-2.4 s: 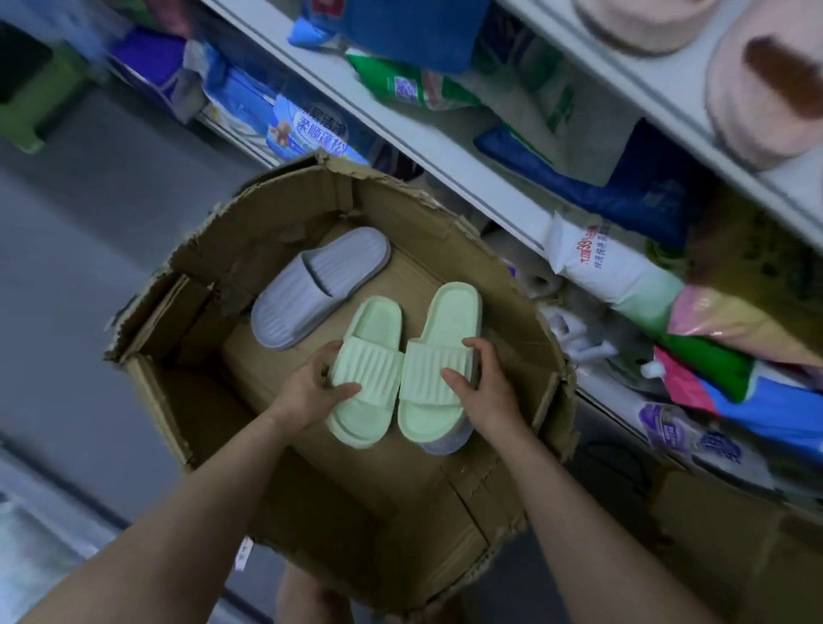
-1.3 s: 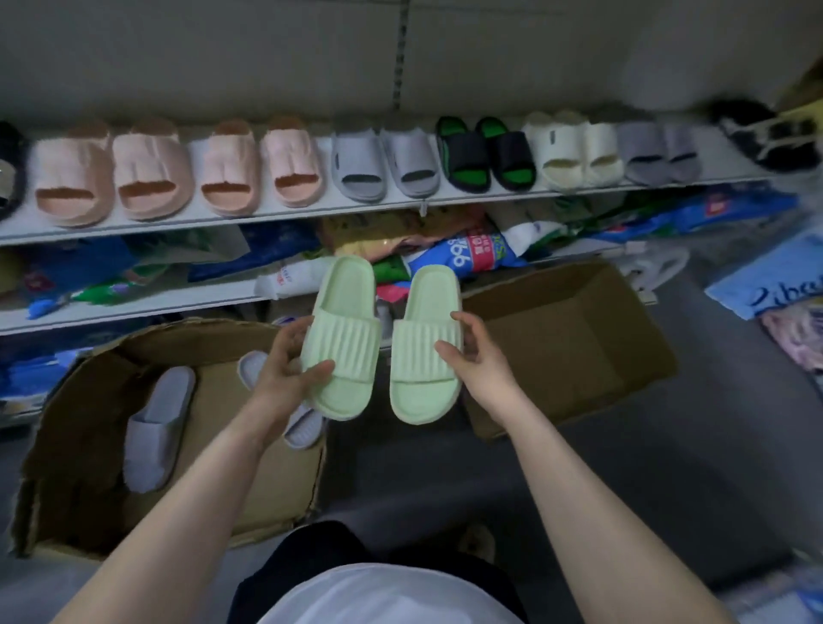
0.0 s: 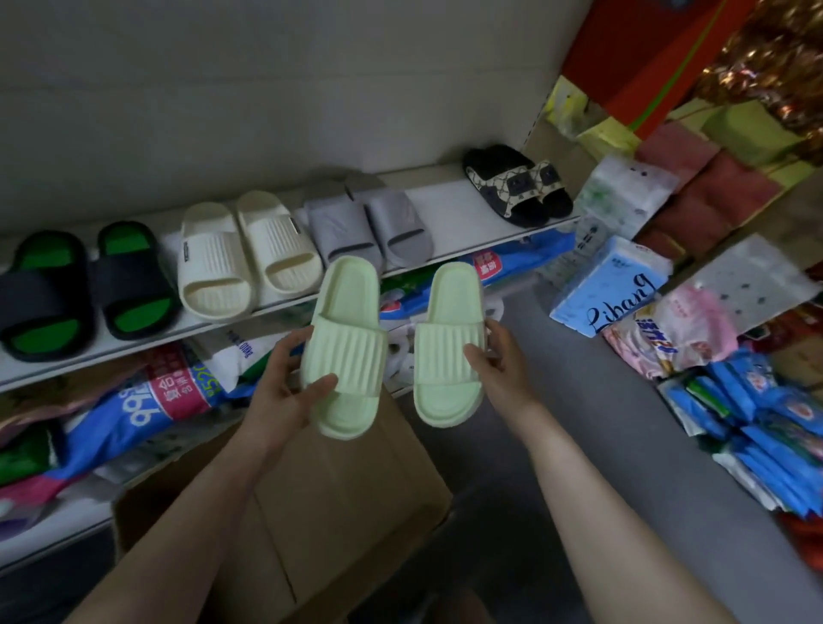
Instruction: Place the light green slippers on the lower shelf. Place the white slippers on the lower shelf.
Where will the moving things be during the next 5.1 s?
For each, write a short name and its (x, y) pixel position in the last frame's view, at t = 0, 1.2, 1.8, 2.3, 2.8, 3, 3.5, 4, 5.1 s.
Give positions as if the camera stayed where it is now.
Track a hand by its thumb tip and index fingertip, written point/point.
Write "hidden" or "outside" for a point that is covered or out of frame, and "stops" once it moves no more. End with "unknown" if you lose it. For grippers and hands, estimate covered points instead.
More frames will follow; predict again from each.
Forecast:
light green slipper: (345, 347) (440, 206) (444, 211) (436, 204) (436, 208) (436, 208) (436, 208) hidden hidden
light green slipper: (450, 345) (474, 203) (476, 202) (470, 193) (472, 195) (472, 195) (472, 195) hidden hidden
left hand: (337, 381)/(316, 332) (450, 219)/(433, 190) (471, 246)/(462, 201) (467, 238)/(454, 194) (464, 226)/(452, 196) (445, 243)/(436, 224) (318, 410)/(304, 385) outside outside
right hand: (466, 346)/(473, 324) (473, 226)/(476, 188) (477, 221)/(478, 185) (471, 214)/(472, 178) (482, 205)/(474, 173) (474, 217)/(462, 189) (371, 349)/(344, 318) outside outside

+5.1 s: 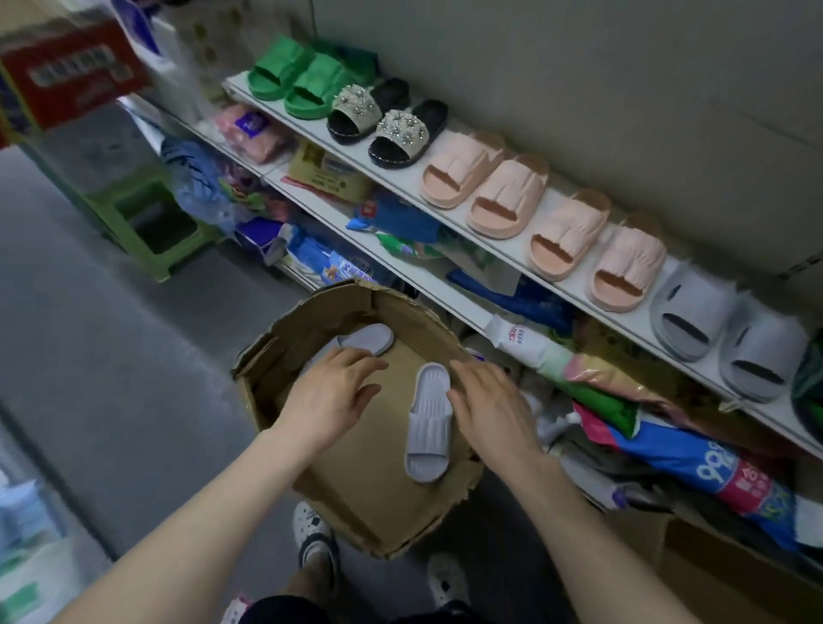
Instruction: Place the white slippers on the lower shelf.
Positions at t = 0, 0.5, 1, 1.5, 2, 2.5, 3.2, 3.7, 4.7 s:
lavender-white ribbed slipper: (350, 347) (350, 347) (350, 347) (350, 347) (350, 347) (350, 347) (354, 348) (352, 374) (370, 335)
lavender-white ribbed slipper: (428, 422) (428, 422) (428, 422) (428, 422) (428, 422) (428, 422) (425, 407) (398, 388) (436, 355)
large pink slipper: (460, 167) (460, 167) (459, 159) (436, 143) (425, 144) stops
large pink slipper: (508, 194) (508, 194) (505, 190) (473, 169) (470, 160) (470, 164) hidden hidden (470, 159)
small pink slipper: (567, 234) (567, 234) (567, 234) (567, 234) (573, 224) (597, 235) hidden hidden (613, 248)
left hand: (376, 386)/(381, 363) (358, 348)/(370, 332) (447, 196)/(464, 164) (423, 182)/(438, 150) (450, 198)/(467, 178) (449, 225)/(464, 205) (347, 361)/(359, 344) (346, 380)/(356, 358) (357, 333)/(365, 309)
right hand: (453, 395)/(458, 367) (441, 357)/(450, 336) (485, 199)/(521, 171) (455, 182)/(484, 150) (520, 221)/(540, 201) (553, 256)/(566, 230) (418, 435)/(429, 412) (404, 400)/(423, 383) (436, 375)/(467, 359)

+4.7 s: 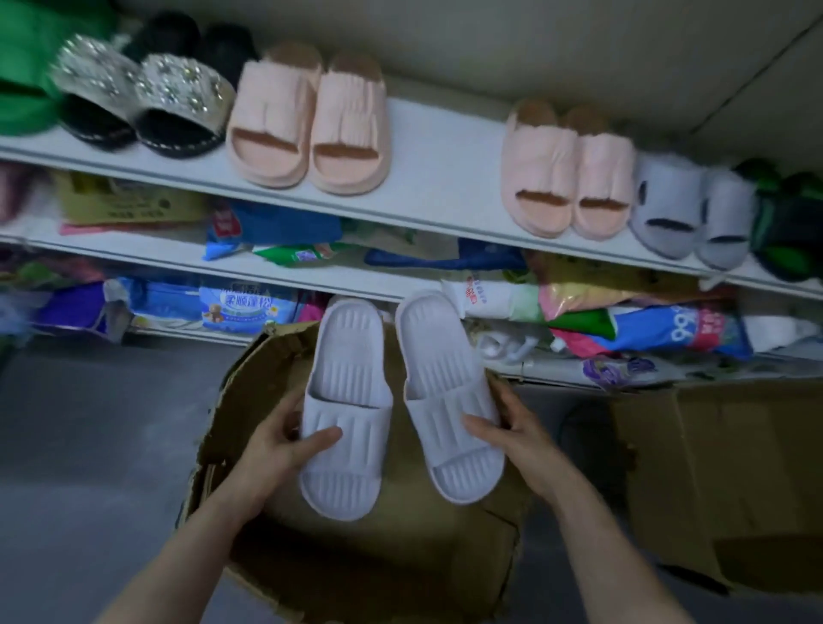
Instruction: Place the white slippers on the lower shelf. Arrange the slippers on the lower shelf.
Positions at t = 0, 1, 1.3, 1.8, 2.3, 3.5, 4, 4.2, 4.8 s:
lavender-white ribbed slipper: (346, 409) (409, 134) stops
lavender-white ribbed slipper: (447, 396) (480, 178) (492, 176) (490, 165) (491, 157) stops
bright green slipper: (32, 64) (32, 64) (32, 64) (32, 64) (32, 64) (32, 64) (6, 60) outside outside
left hand: (344, 436)/(324, 386) (392, 173)/(388, 119) (396, 178)/(397, 123) (399, 180)/(397, 133) (239, 234)/(247, 190) outside outside outside outside
right hand: (462, 421)/(476, 375) (493, 163)/(512, 161) (515, 166)/(539, 144) (499, 157)/(526, 123) (408, 215)/(429, 190) outside outside outside outside

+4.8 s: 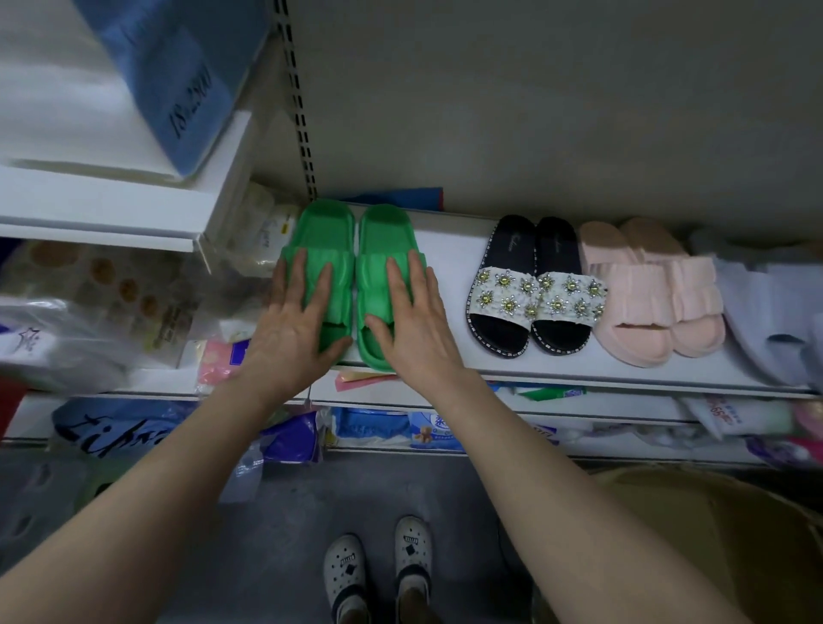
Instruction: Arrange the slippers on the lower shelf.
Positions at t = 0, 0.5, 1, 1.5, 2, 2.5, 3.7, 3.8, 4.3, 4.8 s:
lavender-white ribbed slipper: (752, 306) (752, 306) (752, 306) (752, 306) (752, 306) (752, 306) (735, 316) (733, 317) (745, 311) (739, 313)
lavender-white ribbed slipper: (805, 309) (805, 309) (805, 309) (805, 309) (805, 309) (805, 309) (786, 312) (783, 313) (783, 311) (765, 308)
large pink slipper: (624, 293) (624, 293) (624, 293) (624, 293) (611, 290) (594, 299) (575, 300) stops
large pink slipper: (682, 286) (682, 286) (682, 286) (682, 286) (654, 284) (636, 294) (623, 291) stops
black slipper with pearl strap: (503, 287) (513, 285) (474, 288) (463, 273) (463, 273) (463, 273) (463, 273) (463, 273) (463, 273) hidden
black slipper with pearl strap: (563, 287) (558, 286) (531, 294) (534, 295) (534, 295) (534, 295) (534, 295) (534, 295) (534, 295) hidden
left hand: (347, 339)/(323, 266) (525, 317)/(523, 253) (491, 322)/(485, 266) (565, 309)/(564, 251) (632, 318)/(634, 250) (612, 330)/(619, 261) (735, 343)/(772, 288) (734, 342)/(771, 289) (750, 327)/(787, 277) outside
right hand: (370, 314)/(395, 260) (562, 295)/(586, 265) (526, 315)/(541, 287) (630, 295)/(645, 265) (662, 281)/(680, 255) (650, 291)/(659, 268) (804, 341)/outside (800, 341)/outside outside outside

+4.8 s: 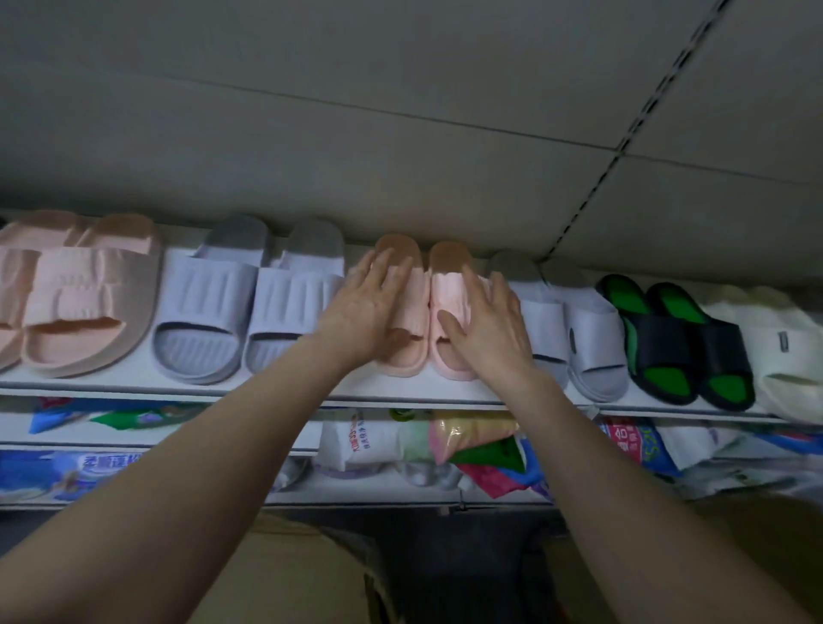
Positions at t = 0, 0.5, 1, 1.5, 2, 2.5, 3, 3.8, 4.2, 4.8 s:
small pink slipper: (401, 305) (387, 318) (380, 318) (380, 318) (380, 318) (380, 318) hidden hidden hidden hidden
light gray slipper: (534, 315) (534, 315) (532, 324) (512, 328) (512, 320) (512, 320) (512, 320) (512, 320) hidden hidden
light gray slipper: (592, 331) (592, 331) (587, 326) (563, 326) (559, 314) (559, 314) (559, 314) (559, 314) (559, 314) hidden
black slipper with green insole: (651, 340) (651, 340) (651, 340) (651, 340) (651, 340) (640, 340) (618, 333) stops
black slipper with green insole: (707, 346) (707, 346) (707, 346) (707, 346) (706, 337) (680, 336) (690, 348) stops
cream ribbed slipper: (752, 337) (752, 337) (752, 337) (752, 337) (752, 337) (752, 337) (759, 353) (741, 344) stops
cream ribbed slipper: (791, 354) (791, 354) (791, 354) (791, 354) (791, 354) (791, 354) (763, 342) (786, 349) (816, 352) (816, 352)
left hand: (410, 329)/(404, 256) (407, 349)/(398, 273) (510, 361)/(516, 295) (513, 347)/(536, 305) (633, 357)/(640, 295) (651, 361)/(665, 304) outside outside/(815, 327) outside outside
right hand: (445, 311)/(472, 266) (431, 323)/(447, 279) (585, 340)/(606, 294) (567, 343)/(578, 303) (692, 345)/(712, 317) (686, 348)/(697, 318) outside outside outside outside

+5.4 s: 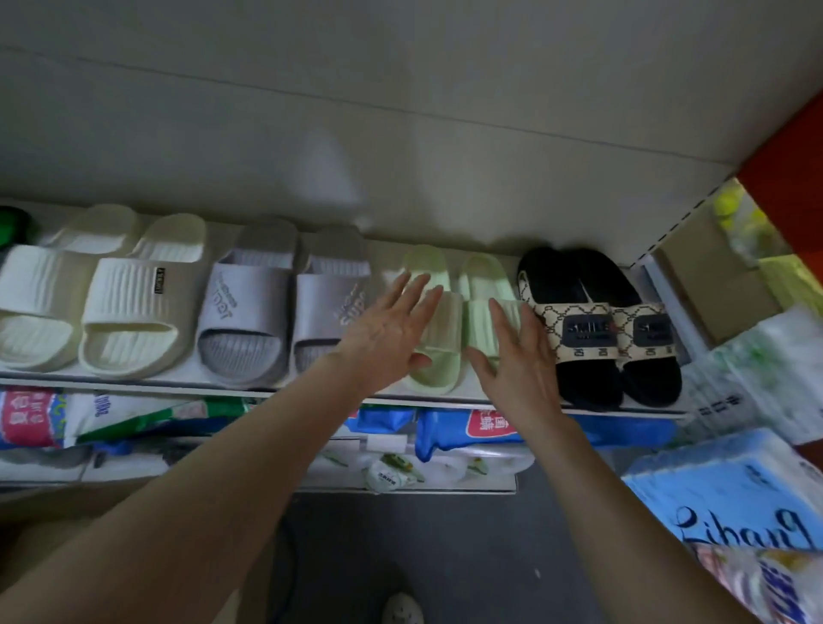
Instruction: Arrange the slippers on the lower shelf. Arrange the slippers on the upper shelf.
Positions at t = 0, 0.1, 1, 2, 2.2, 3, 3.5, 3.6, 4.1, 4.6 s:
light green slipper: (433, 319) (433, 318) (447, 297) stops
light green slipper: (489, 319) (492, 318) (558, 336) stops
black slipper with patterned beige strap: (570, 328) (570, 328) (574, 329) (693, 315) (693, 315) (693, 315) (693, 315) (693, 315) (693, 315) hidden
black slipper with patterned beige strap: (631, 328) (631, 328) (630, 327) (766, 323) (766, 323) (766, 323) (766, 323) (766, 323) (766, 323) hidden
left hand: (433, 349)/(440, 275) (439, 345)/(444, 279) (587, 375)/(589, 294) (631, 349)/(646, 295) (715, 316)/(777, 231) unknown
right hand: (472, 346)/(497, 304) (473, 343)/(496, 302) (625, 334)/(645, 304) (801, 355)/(799, 309) outside unknown

